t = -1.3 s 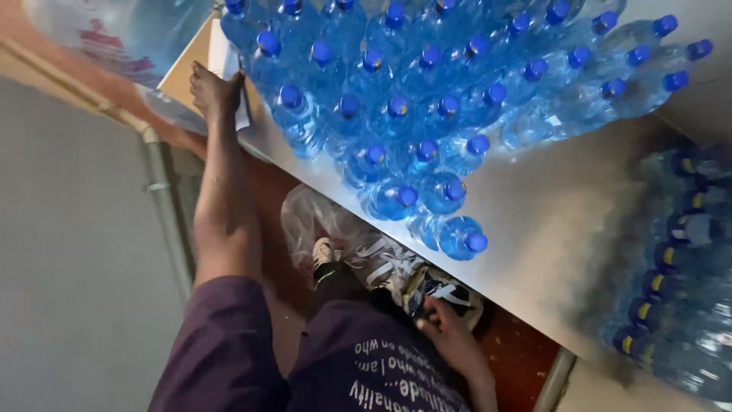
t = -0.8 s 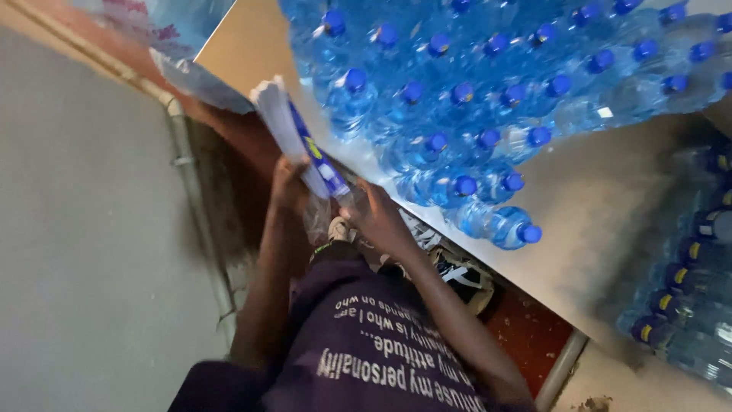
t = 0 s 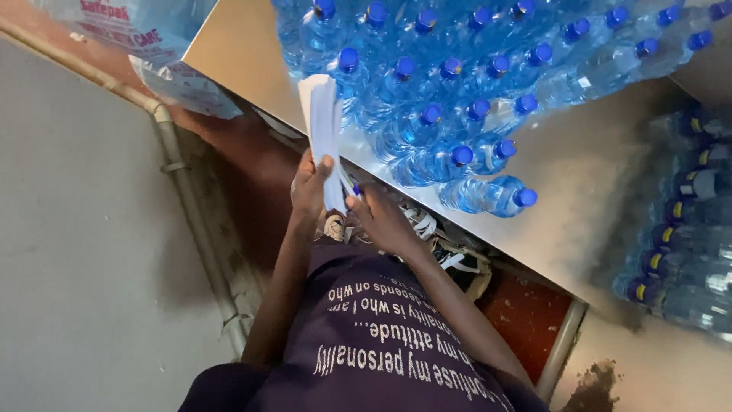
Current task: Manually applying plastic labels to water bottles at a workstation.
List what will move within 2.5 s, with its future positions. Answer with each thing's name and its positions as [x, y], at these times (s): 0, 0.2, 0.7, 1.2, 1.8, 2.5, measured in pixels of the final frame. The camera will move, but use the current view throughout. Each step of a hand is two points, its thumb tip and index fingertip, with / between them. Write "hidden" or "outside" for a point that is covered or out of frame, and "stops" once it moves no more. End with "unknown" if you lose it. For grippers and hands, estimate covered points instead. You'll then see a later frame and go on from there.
thick stack of white-backed labels: [323, 137] [295, 130] [262, 53] [284, 79] stops
small bunch of purple labels: [348, 183] [345, 193] [484, 265] [547, 224] [541, 221] [580, 226]
single purple label: hidden hidden hidden hidden [536, 228] [571, 242]
left hand: [335, 153]/[333, 148] [299, 141]/[304, 142] [274, 68]/[247, 51] [300, 146]/[288, 138] [504, 272]/[511, 250] [565, 220]/[560, 224]
right hand: [345, 201]/[353, 192] [365, 240]/[370, 232] [477, 293]/[485, 288] [515, 242]/[522, 248] [518, 245]/[518, 250] [560, 268]/[544, 258]

